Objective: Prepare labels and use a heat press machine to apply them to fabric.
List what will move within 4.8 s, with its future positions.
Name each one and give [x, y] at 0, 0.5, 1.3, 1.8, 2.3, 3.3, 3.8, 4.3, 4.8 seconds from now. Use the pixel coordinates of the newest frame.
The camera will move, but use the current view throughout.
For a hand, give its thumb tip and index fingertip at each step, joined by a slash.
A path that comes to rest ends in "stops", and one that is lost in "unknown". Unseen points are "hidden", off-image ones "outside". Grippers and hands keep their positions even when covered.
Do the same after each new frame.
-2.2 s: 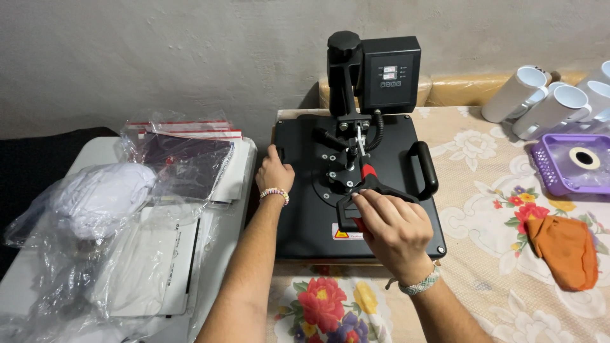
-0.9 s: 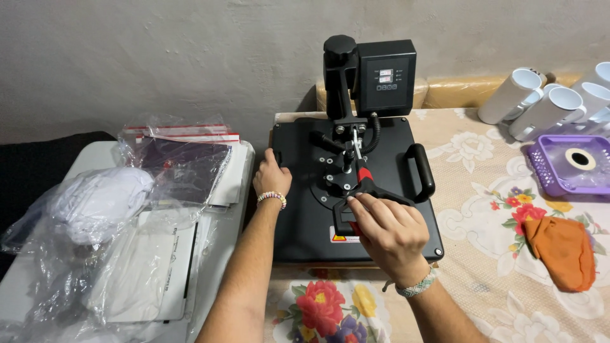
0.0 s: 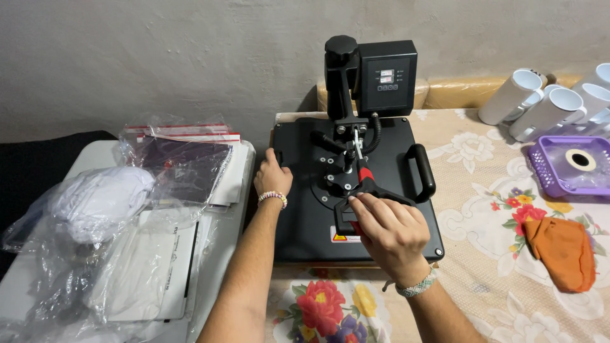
right hand: [349, 215]/[354, 202] [355, 209]/[353, 202] [352, 213]/[354, 201] [354, 211]/[354, 202] [363, 208]/[351, 192] [355, 209]/[354, 197] [365, 204]/[355, 194] [366, 208]/[357, 194] [369, 214]/[359, 194]

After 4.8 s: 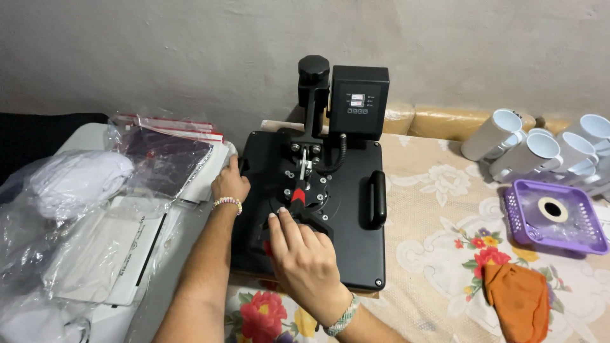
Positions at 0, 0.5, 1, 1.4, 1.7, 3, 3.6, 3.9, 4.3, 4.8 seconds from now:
right hand: [277, 235]/[273, 214] [277, 233]/[269, 213] [263, 226]/[263, 210] [266, 223]/[263, 213] [273, 222]/[276, 208] [270, 229]/[276, 224] [268, 234]/[258, 222] [272, 233]/[274, 214] [293, 232]/[289, 217] [299, 233]/[290, 209]

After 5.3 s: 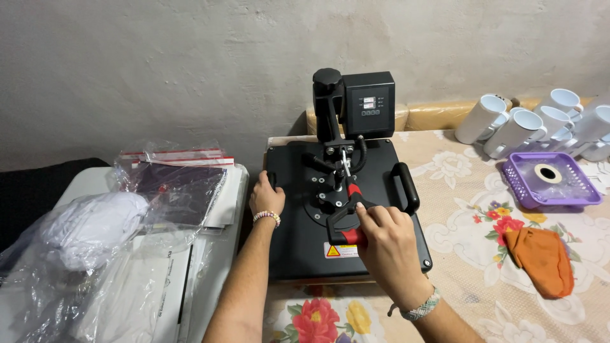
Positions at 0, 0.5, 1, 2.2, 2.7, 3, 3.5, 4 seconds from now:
right hand: [368, 226]/[358, 206] [362, 220]/[357, 207] [361, 226]/[355, 208] [348, 224]/[348, 211] [349, 225]/[349, 213] stops

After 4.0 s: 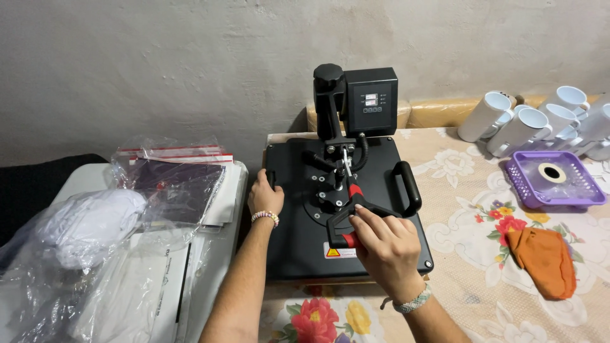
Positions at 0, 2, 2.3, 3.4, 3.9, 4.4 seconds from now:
left hand: [276, 188]/[265, 171] [262, 195]/[248, 196] [262, 195]/[247, 197] [276, 188]/[265, 173] stops

